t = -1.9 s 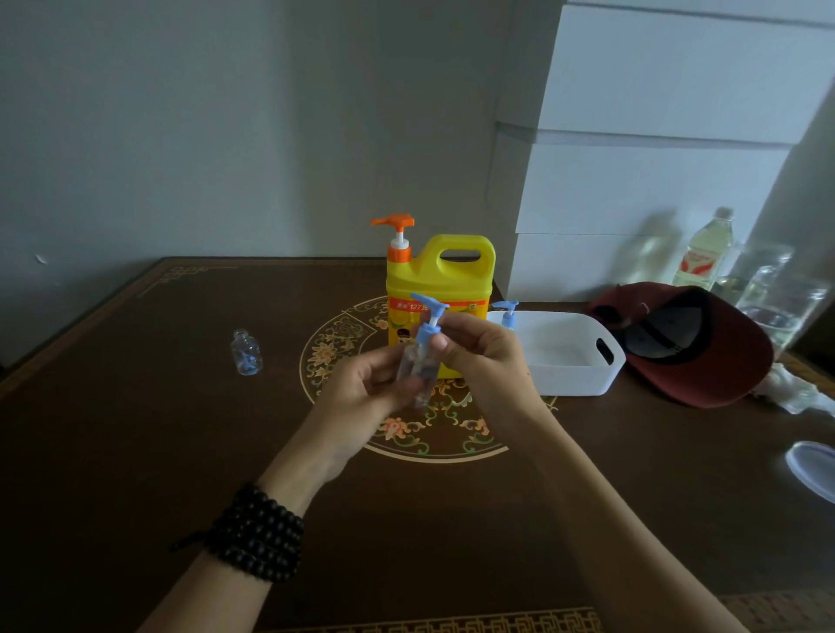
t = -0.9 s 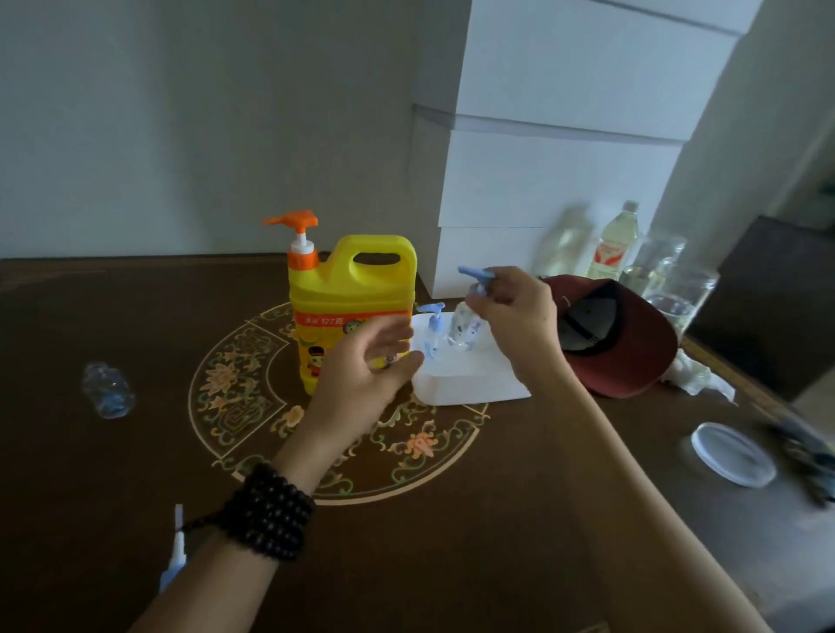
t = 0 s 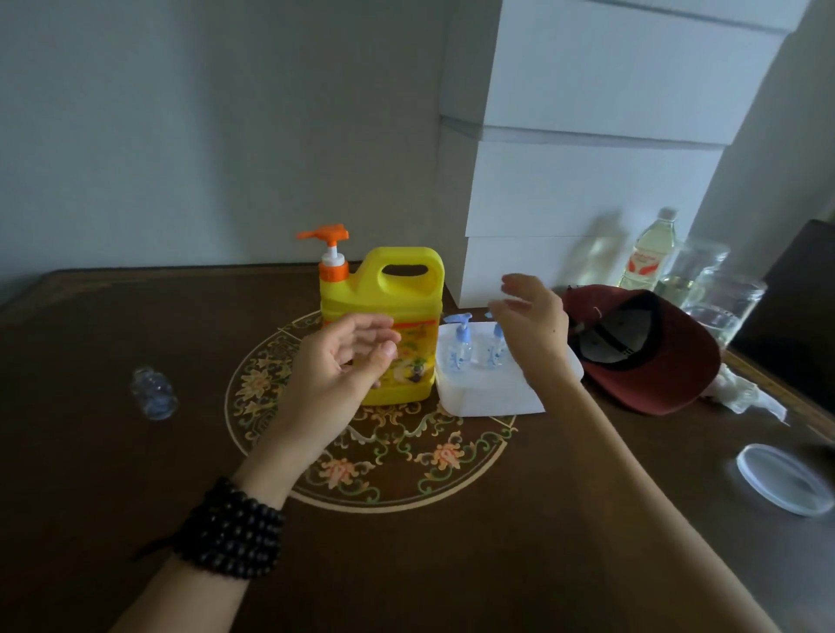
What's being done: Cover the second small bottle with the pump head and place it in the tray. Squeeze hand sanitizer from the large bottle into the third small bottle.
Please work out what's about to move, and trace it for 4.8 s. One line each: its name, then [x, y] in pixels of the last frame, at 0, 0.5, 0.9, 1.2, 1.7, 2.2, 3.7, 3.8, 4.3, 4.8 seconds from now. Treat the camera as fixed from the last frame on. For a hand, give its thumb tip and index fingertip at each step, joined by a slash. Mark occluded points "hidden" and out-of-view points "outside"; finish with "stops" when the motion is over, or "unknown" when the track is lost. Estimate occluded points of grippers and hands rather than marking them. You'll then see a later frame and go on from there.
small clear bottle: [154, 394] [154, 394] [143, 392] [114, 404] [244, 316] [276, 257] [292, 271] [291, 273] [290, 257] [288, 251]
left hand: [390, 348]/[394, 325] [200, 433]/[181, 367] [43, 477]/[10, 418] [74, 452]/[53, 392] [264, 332]/[250, 289] [275, 272]/[267, 242] [294, 277]/[316, 248] [292, 281]/[314, 253] [290, 266]/[312, 249] [288, 254]/[307, 238]
right hand: [499, 304]/[504, 277] [232, 399]/[243, 344] [121, 413]/[127, 370] [109, 416]/[105, 369] [286, 315]/[263, 278] [355, 241]/[327, 233] [349, 254]/[336, 255] [353, 261]/[332, 259] [343, 251]/[325, 241] [345, 240]/[323, 234]

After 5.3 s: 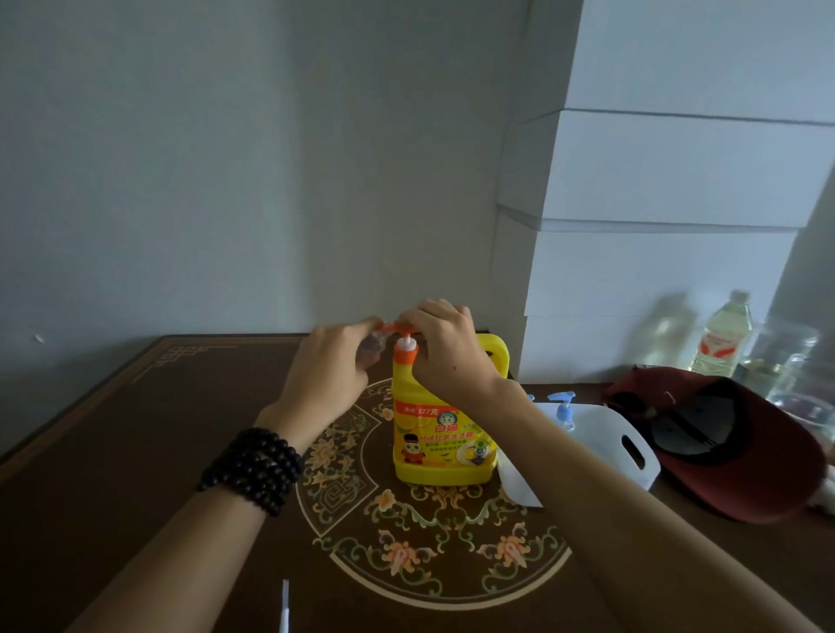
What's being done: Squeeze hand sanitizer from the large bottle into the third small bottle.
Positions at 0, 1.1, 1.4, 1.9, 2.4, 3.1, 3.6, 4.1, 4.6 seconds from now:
left hand: [373, 349]/[386, 339] [371, 346]/[387, 329] [370, 361]/[391, 344] [367, 347]/[388, 332] [373, 347]/[389, 333] [373, 362]/[391, 345] [372, 346]/[387, 332] [374, 346]/[389, 330] [371, 366]/[389, 341]
right hand: [416, 339]/[400, 333] [421, 335]/[399, 326] [420, 347]/[410, 347] [421, 334]/[401, 326] [423, 339]/[401, 329] [423, 343]/[407, 342] [422, 332]/[403, 326] [418, 330]/[400, 323] [422, 343]/[410, 345]

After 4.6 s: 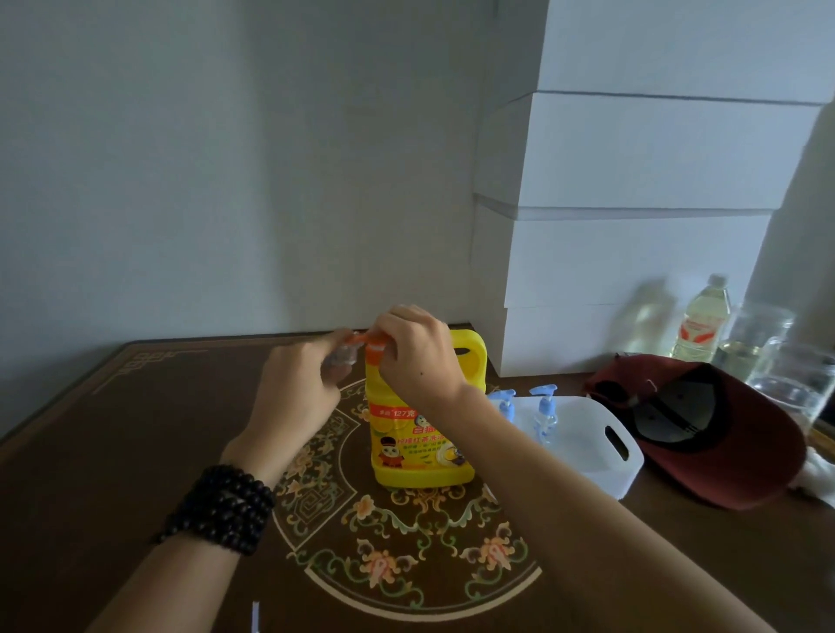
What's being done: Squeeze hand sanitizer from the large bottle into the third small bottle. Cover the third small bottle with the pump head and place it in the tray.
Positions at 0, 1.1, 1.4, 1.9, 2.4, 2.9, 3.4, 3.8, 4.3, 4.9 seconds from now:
small clear bottle: [342, 355] [337, 339] [337, 351] [337, 338] [340, 354] [338, 349] [337, 342] [340, 348] [325, 346] [237, 464]
left hand: [342, 368]/[359, 340] [347, 348]/[356, 324] [349, 361]/[358, 339] [346, 347]/[356, 329] [349, 360]/[361, 337] [347, 357]/[361, 338] [344, 349]/[358, 329] [345, 360]/[358, 343] [339, 354]/[342, 335] [255, 476]/[237, 425]
right hand: [394, 342]/[381, 344] [395, 328]/[372, 320] [392, 339]/[381, 338] [393, 320]/[372, 322] [392, 339]/[379, 340] [392, 339]/[381, 338] [393, 332]/[372, 326] [392, 341]/[377, 338] [392, 336]/[365, 323] [329, 461]/[308, 440]

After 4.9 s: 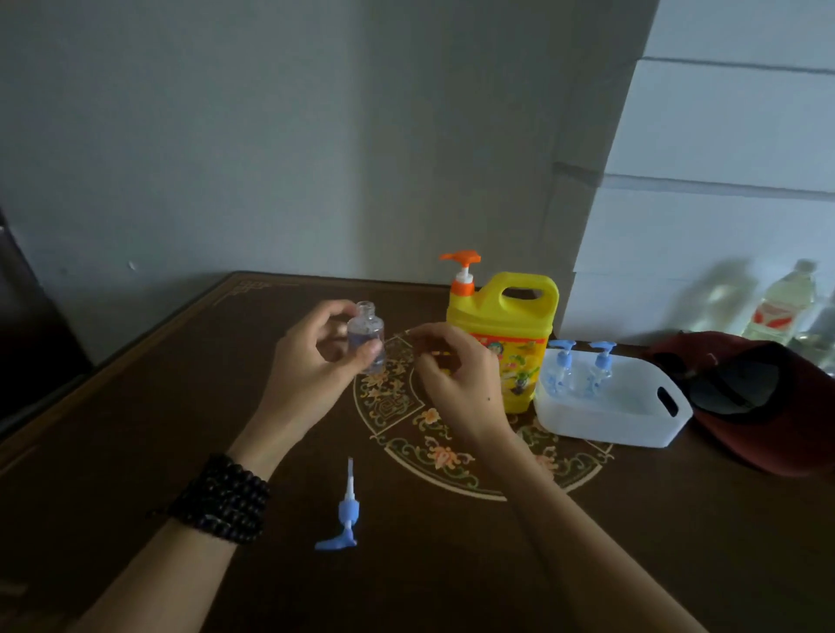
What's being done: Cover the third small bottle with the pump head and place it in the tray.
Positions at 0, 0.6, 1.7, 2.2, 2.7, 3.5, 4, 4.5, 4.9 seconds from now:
small clear bottle: [365, 338] [279, 471] [396, 453] [401, 446] [409, 443] [421, 437] [415, 442] [429, 444] [429, 439]
blue pump head: [348, 512] [344, 539] [426, 402] [419, 408] [419, 397] [437, 396] [434, 406] [438, 398] [440, 392]
left hand: [379, 347]/[366, 311] [294, 481]/[277, 436] [416, 473]/[402, 429] [422, 464]/[398, 424] [428, 449]/[406, 416] [439, 449]/[420, 414] [441, 461]/[410, 427] [441, 451]/[433, 402] [435, 461]/[428, 408]
right hand: [426, 353]/[412, 334] [372, 520]/[325, 529] [432, 412]/[437, 373] [427, 420]/[436, 363] [449, 401]/[466, 341] [433, 411]/[440, 393] [432, 411]/[428, 400] [442, 400]/[430, 391] [447, 396]/[430, 384]

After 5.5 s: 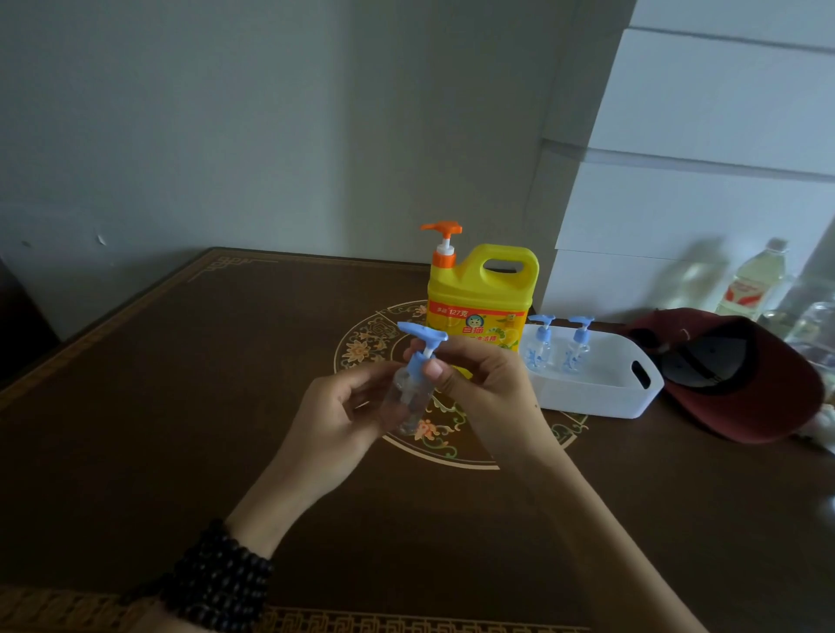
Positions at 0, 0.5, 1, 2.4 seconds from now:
small clear bottle: [407, 398] [405, 399] [409, 394] [601, 339]
blue pump head: [421, 358] [416, 357] [425, 356] [621, 308]
left hand: [417, 406]/[420, 362] [422, 410]/[412, 365] [425, 402]/[409, 381] [461, 351]/[447, 313]
right hand: [429, 361]/[416, 353] [417, 361]/[411, 347] [427, 362]/[422, 347] [616, 314]/[623, 298]

